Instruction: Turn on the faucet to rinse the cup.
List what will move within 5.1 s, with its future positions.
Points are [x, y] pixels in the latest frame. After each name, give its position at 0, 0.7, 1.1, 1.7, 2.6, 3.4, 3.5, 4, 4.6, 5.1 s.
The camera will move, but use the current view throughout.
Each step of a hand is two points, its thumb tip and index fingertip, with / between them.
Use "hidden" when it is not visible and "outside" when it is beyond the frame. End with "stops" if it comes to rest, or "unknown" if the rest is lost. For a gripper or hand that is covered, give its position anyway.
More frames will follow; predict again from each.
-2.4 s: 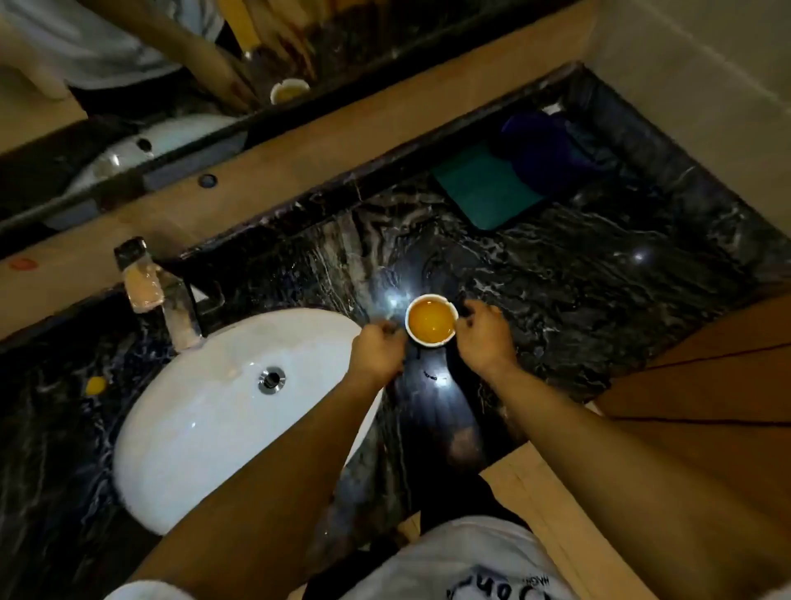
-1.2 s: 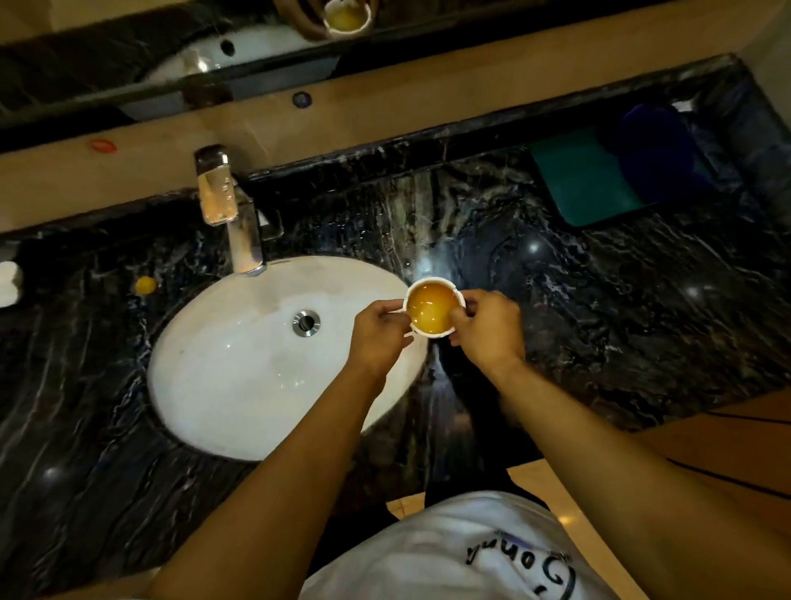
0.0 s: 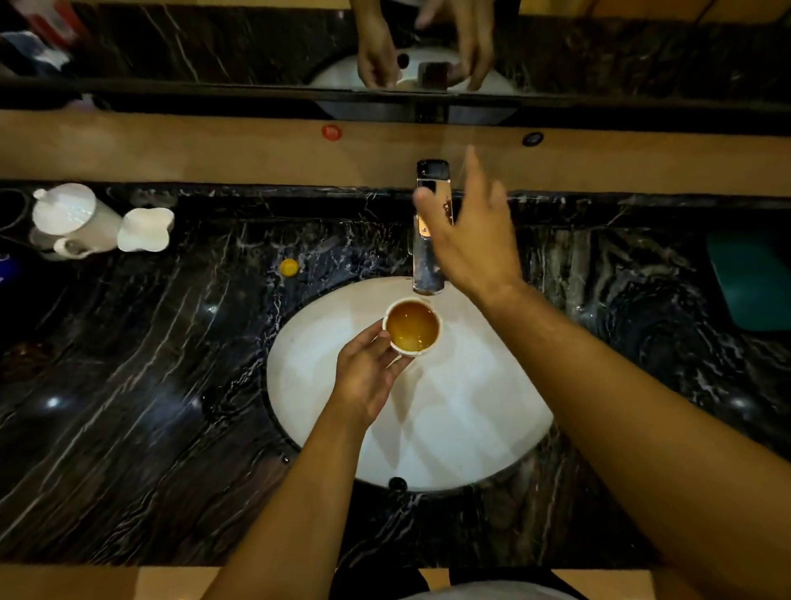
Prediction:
left hand: [391, 341]/[392, 327] [390, 328]/[393, 315] [391, 328]/[395, 315] [390, 325]/[396, 310] [388, 325]/[392, 311] [386, 319]/[392, 308] [390, 318]/[396, 309] [414, 328]/[411, 307] [417, 334]/[411, 311] [407, 312]/[418, 310]
right hand: [422, 189]/[472, 147] [429, 226]/[445, 159] [425, 210]/[443, 155] [421, 204]/[436, 160] [454, 288]/[451, 291] [418, 330]/[416, 319] [415, 333]/[417, 317] [429, 309]/[422, 307] [424, 306]/[417, 304] [420, 319]/[429, 313]

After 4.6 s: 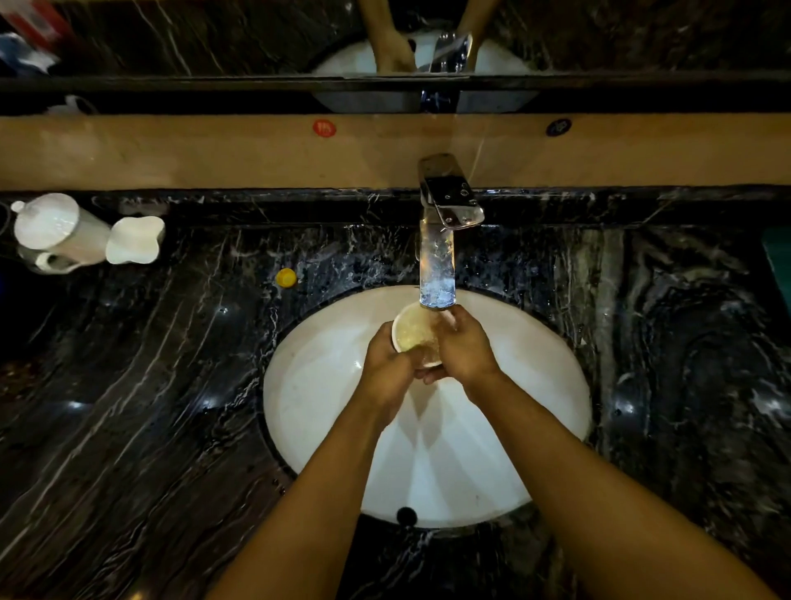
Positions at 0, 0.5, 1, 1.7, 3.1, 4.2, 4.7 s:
left hand: [427, 351]/[420, 324] [415, 326]/[427, 323] [426, 330]/[418, 305] [414, 341]/[409, 310] [408, 332]/[421, 314] [420, 330]/[423, 314] [418, 324]/[426, 314]
right hand: [434, 319]/[427, 316] [429, 334]/[440, 326] [437, 341]/[431, 318] [433, 339]/[429, 321] [447, 343]/[448, 340] [438, 305]/[437, 295] [443, 324]/[435, 325]

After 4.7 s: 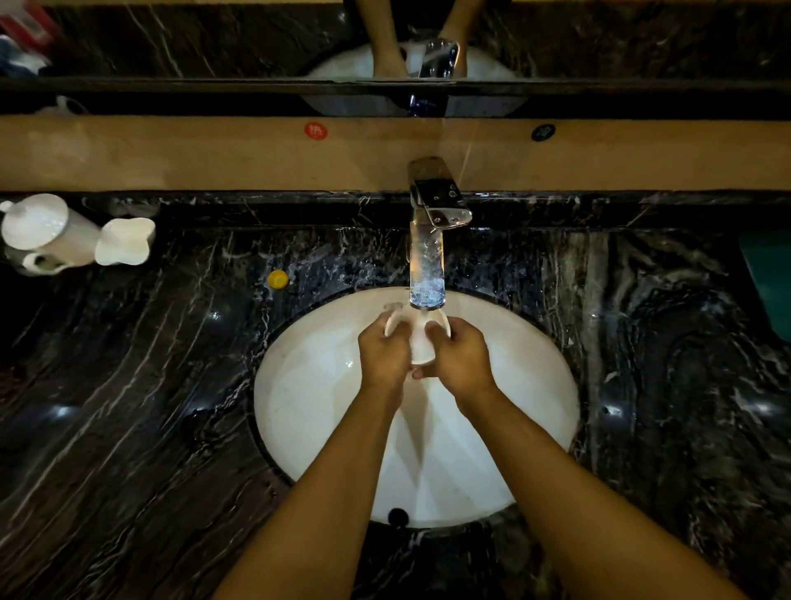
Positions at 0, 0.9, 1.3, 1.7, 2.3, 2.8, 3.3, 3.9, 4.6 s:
small white ceramic cup: [418, 334] [421, 327] [414, 322] [427, 320] [410, 324] [419, 338] [422, 341] [417, 342] [413, 352]
left hand: [409, 324]/[416, 314] [422, 315]/[419, 304] [392, 299]/[401, 296] [427, 313]/[415, 290] [405, 291]/[434, 313] [399, 311]/[418, 310] [404, 317]/[421, 312] [408, 320]/[428, 329] [410, 343]/[428, 338]
right hand: [433, 324]/[426, 325] [426, 317]/[441, 294] [407, 323]/[412, 297] [452, 293]/[430, 293] [409, 316]/[395, 332] [418, 308]/[406, 308] [434, 307]/[415, 319] [420, 322]/[406, 334] [413, 346]/[412, 344]

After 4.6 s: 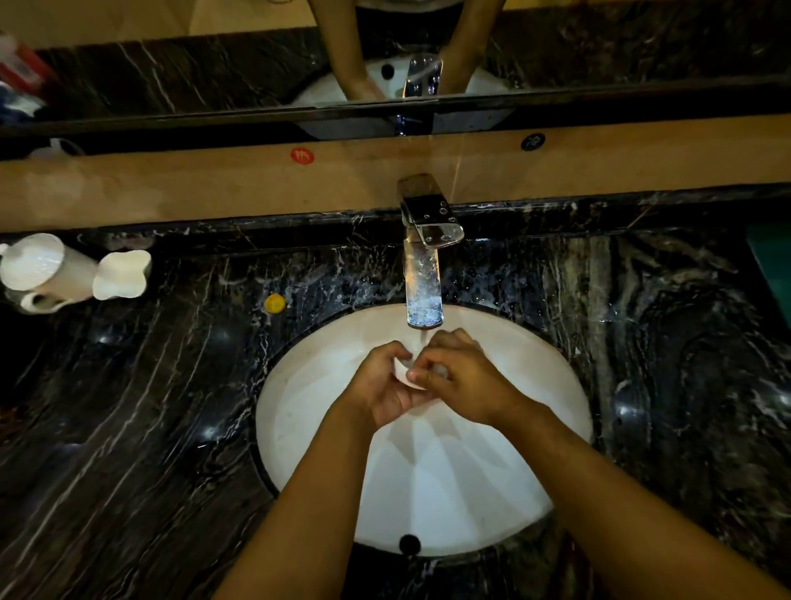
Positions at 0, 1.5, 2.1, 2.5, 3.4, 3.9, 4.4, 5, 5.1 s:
small white ceramic cup: [415, 371] [424, 355] [412, 350] [403, 340] [414, 344] [417, 350] [421, 360] [413, 354] [411, 357]
left hand: [412, 362]/[430, 355] [402, 354]/[412, 349] [423, 373]/[412, 340] [399, 338]/[401, 333] [402, 344]/[410, 335] [405, 340]/[404, 316] [409, 352]/[426, 342] [408, 346]/[405, 329] [405, 345]/[406, 325]
right hand: [415, 365]/[413, 364] [424, 367]/[438, 345] [433, 337]/[435, 335] [412, 335]/[427, 333] [428, 334]/[430, 321] [422, 367]/[419, 333] [427, 342]/[422, 341] [423, 368]/[413, 342] [419, 369]/[403, 341]

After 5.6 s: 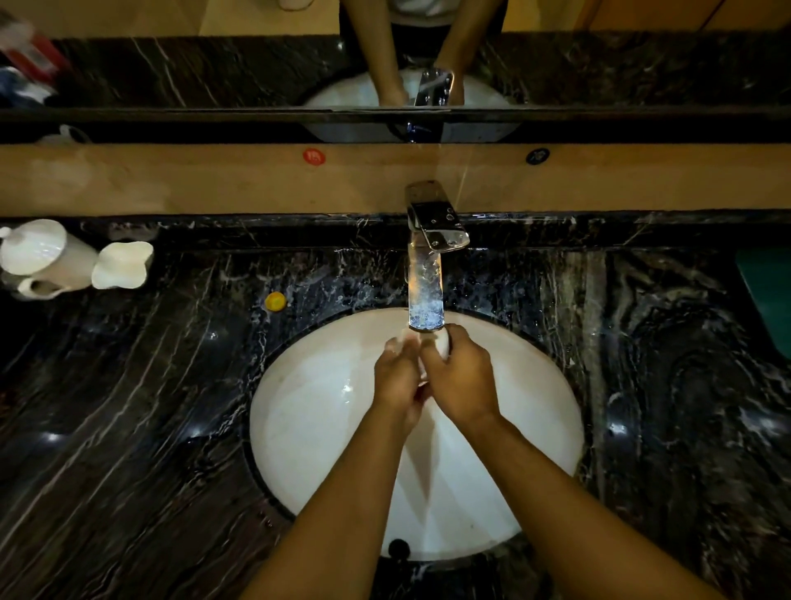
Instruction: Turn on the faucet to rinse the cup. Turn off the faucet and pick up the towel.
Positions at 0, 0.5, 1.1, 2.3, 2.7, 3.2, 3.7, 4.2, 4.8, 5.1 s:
small white ceramic cup: [424, 350] [428, 359] [423, 359] [400, 346] [380, 355] [393, 384] [405, 393] [423, 384] [380, 381] [452, 393]
left hand: [424, 345]/[427, 335] [417, 376]/[422, 339] [419, 374]/[419, 344] [399, 373]/[394, 346] [371, 365]/[370, 342] [364, 392]/[384, 369] [375, 399]/[396, 382] [416, 378]/[413, 371] [375, 392]/[366, 367] [443, 411]/[436, 378]
right hand: [427, 338]/[432, 328] [449, 354]/[437, 337] [437, 359]/[429, 334] [452, 249]/[438, 278] [443, 368]/[438, 372] [405, 390]/[389, 359] [420, 394]/[411, 380] [439, 384]/[441, 364] [426, 458]/[463, 375] [505, 402]/[493, 391]

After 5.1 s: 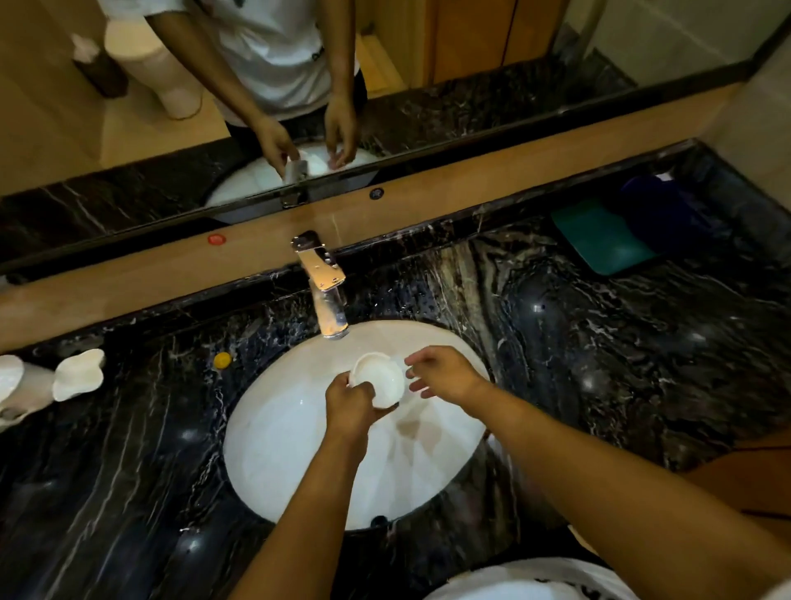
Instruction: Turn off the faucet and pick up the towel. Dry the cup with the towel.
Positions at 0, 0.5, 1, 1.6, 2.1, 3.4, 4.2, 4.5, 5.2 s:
small white ceramic cup: [377, 380] [541, 281] [583, 240] [566, 261] [466, 360] [471, 421] [451, 373] [454, 351] [443, 357]
dark purple towel: [659, 214] [659, 214] [654, 196] [631, 230] [491, 345] [488, 399] [486, 380] [491, 367] [475, 382]
left hand: [371, 395]/[363, 373] [540, 297]/[541, 276] [586, 244]/[572, 240] [562, 258]/[557, 257] [489, 346]/[486, 345] [465, 417]/[492, 388] [455, 367]/[457, 372] [443, 360]/[441, 349] [431, 360]/[426, 355]
right hand: [415, 371]/[405, 367] [576, 278]/[563, 277] [644, 216]/[663, 195] [641, 227]/[633, 215] [490, 363]/[496, 343] [491, 403]/[499, 390] [487, 389]/[487, 374] [478, 360]/[482, 362] [470, 371]/[458, 368]

